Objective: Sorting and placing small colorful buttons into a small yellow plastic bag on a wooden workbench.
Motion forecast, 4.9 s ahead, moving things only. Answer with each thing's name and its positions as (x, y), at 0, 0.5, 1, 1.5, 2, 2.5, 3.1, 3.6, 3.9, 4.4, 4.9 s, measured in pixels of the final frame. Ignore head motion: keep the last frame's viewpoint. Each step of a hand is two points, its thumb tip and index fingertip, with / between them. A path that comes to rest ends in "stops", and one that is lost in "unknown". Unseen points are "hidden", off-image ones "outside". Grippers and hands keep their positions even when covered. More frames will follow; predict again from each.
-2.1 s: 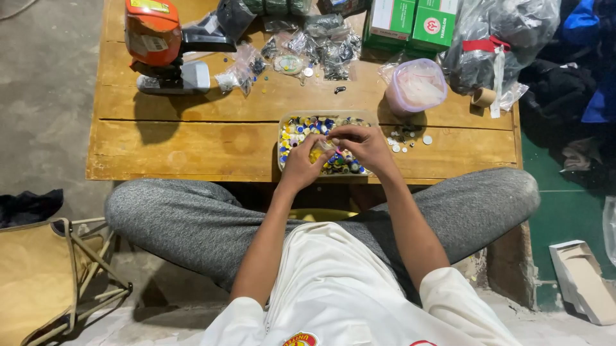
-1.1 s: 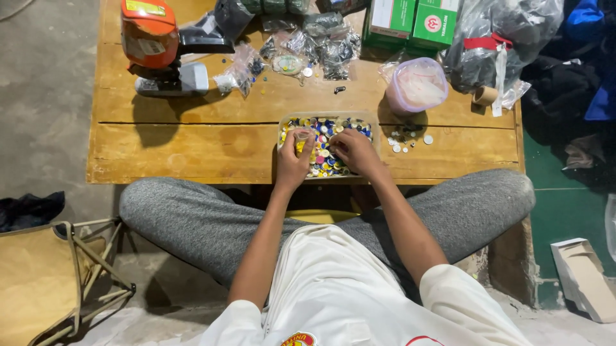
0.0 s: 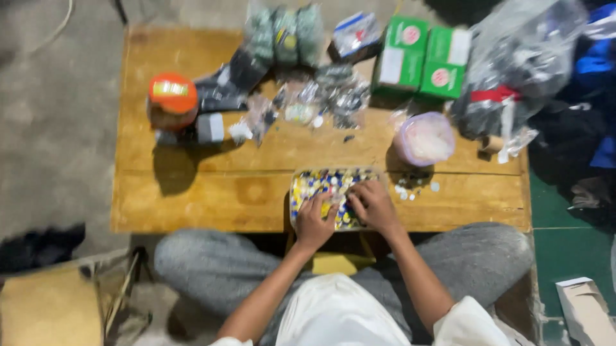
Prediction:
small clear plastic bag of yellow buttons: (328, 205) (311, 168) (307, 151) (293, 148) (290, 147) (296, 148) (317, 155) (322, 162) (323, 162) (329, 165) (330, 166)
left hand: (337, 205)/(331, 196) (324, 163)/(321, 157) (319, 161)/(310, 149) (305, 148)/(296, 138) (301, 150)/(293, 137) (304, 150)/(297, 136) (325, 162)/(320, 145) (336, 165)/(328, 149) (334, 165)/(331, 154) (339, 168)/(337, 155) (341, 169)/(339, 156)
right hand: (349, 196)/(350, 190) (342, 164)/(341, 159) (344, 152)/(341, 147) (311, 170)/(301, 157) (343, 166)/(340, 161) (325, 174)/(317, 169) (349, 163)/(342, 148) (343, 163)/(344, 154) (350, 158)/(345, 151) (356, 148)/(355, 140) (352, 152)/(349, 145)

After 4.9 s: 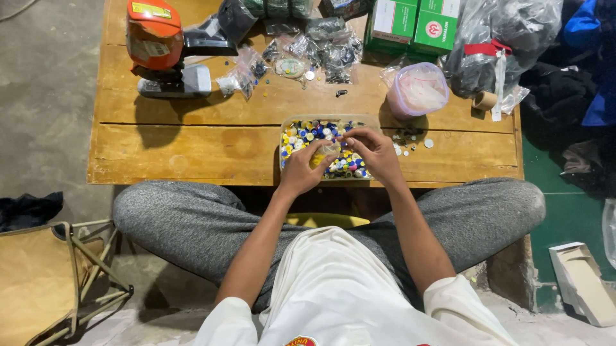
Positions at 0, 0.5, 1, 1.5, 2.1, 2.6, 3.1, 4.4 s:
small clear plastic bag of yellow buttons: (324, 154) (318, 149) (313, 143) stops
left hand: (336, 157)/(333, 144) (331, 155)/(325, 142) (324, 154)/(314, 142) (322, 152)/(314, 139) (323, 151)/(316, 138) (321, 151)/(316, 135) (324, 147)/(315, 133) (322, 144)/(315, 132)
right hand: (347, 139)/(343, 132) (349, 141)/(343, 135) (339, 153)/(331, 144) (347, 147)/(341, 133) (345, 148)/(342, 135) (347, 150)/(340, 135) (338, 157)/(329, 151) (330, 164)/(324, 149)

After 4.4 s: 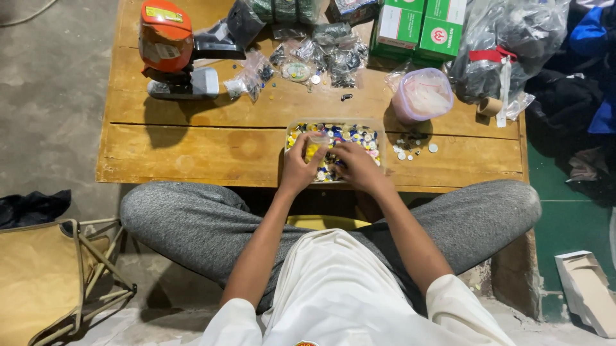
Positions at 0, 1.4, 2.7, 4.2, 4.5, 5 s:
small clear plastic bag of yellow buttons: (315, 146) (314, 146) (320, 151) (319, 152) (320, 152) (324, 158)
left hand: (327, 147)/(320, 134) (323, 151)/(317, 137) (329, 154)/(323, 136) (329, 154)/(324, 137) (330, 155)/(326, 139) (334, 162)/(335, 146)
right hand: (334, 167)/(328, 151) (341, 148)/(341, 143) (343, 149)/(341, 144) (355, 150)/(348, 133) (355, 149)/(346, 136) (340, 152)/(337, 143)

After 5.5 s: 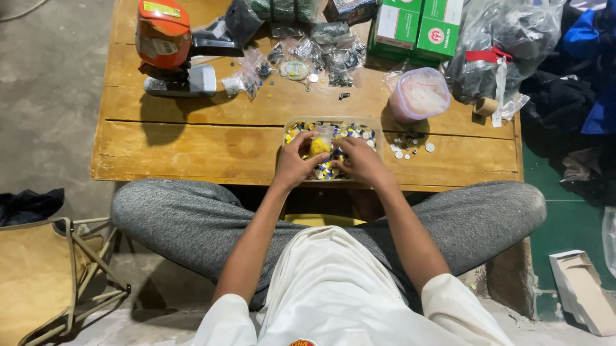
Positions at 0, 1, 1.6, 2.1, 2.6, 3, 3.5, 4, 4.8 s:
right hand: (335, 164)/(332, 146) (353, 143)/(346, 132) (352, 144)/(346, 133) (354, 144)/(348, 134) (352, 143)/(346, 133) (351, 145)/(346, 134) (354, 135)/(347, 131) (349, 146)/(345, 132) (353, 148)/(344, 131)

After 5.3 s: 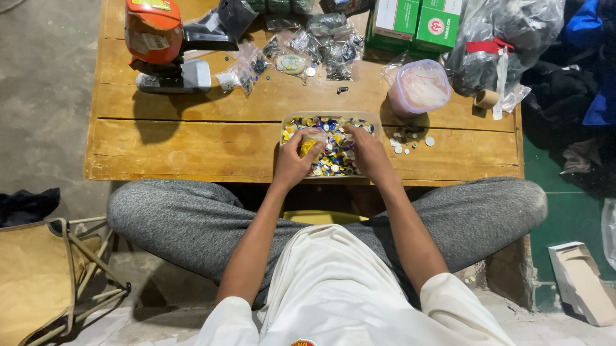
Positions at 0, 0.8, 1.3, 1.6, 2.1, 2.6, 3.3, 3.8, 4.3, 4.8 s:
small clear plastic bag of yellow buttons: (311, 144) (311, 144) (311, 144) (311, 144) (312, 146) (313, 145) (317, 142) (321, 150) (324, 147) (322, 142)
left hand: (323, 143)/(315, 134) (324, 144)/(316, 135) (324, 143)/(316, 136) (324, 143)/(316, 136) (326, 146)/(316, 129) (326, 144)/(324, 130) (331, 142)/(326, 132) (334, 152)/(332, 138) (336, 150)/(329, 145) (330, 156)/(319, 136)
right hand: (355, 145)/(343, 127) (354, 145)/(340, 140) (351, 145)/(341, 137) (349, 140)/(343, 135) (351, 139)/(346, 131) (346, 138)/(344, 135) (355, 131)/(345, 124) (339, 144)/(332, 135) (345, 136)/(341, 124) (350, 138)/(349, 128)

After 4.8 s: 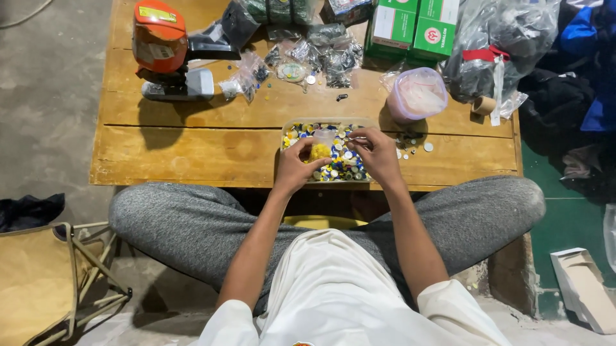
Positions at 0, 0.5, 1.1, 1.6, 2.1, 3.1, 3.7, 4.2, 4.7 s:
left hand: (330, 162)/(318, 142) (334, 165)/(326, 151) (331, 164)/(329, 152) (331, 164)/(330, 154) (333, 164)/(333, 152) (333, 169)/(331, 152) (335, 168)/(329, 155) (332, 161)/(323, 141) (323, 148)/(314, 140)
right hand: (349, 144)/(348, 134) (341, 142)/(343, 137) (330, 155)/(330, 148) (333, 156)/(332, 149) (336, 158)/(334, 149) (342, 151)/(338, 146) (339, 151)/(336, 146) (343, 151)/(343, 137) (329, 159)/(324, 146)

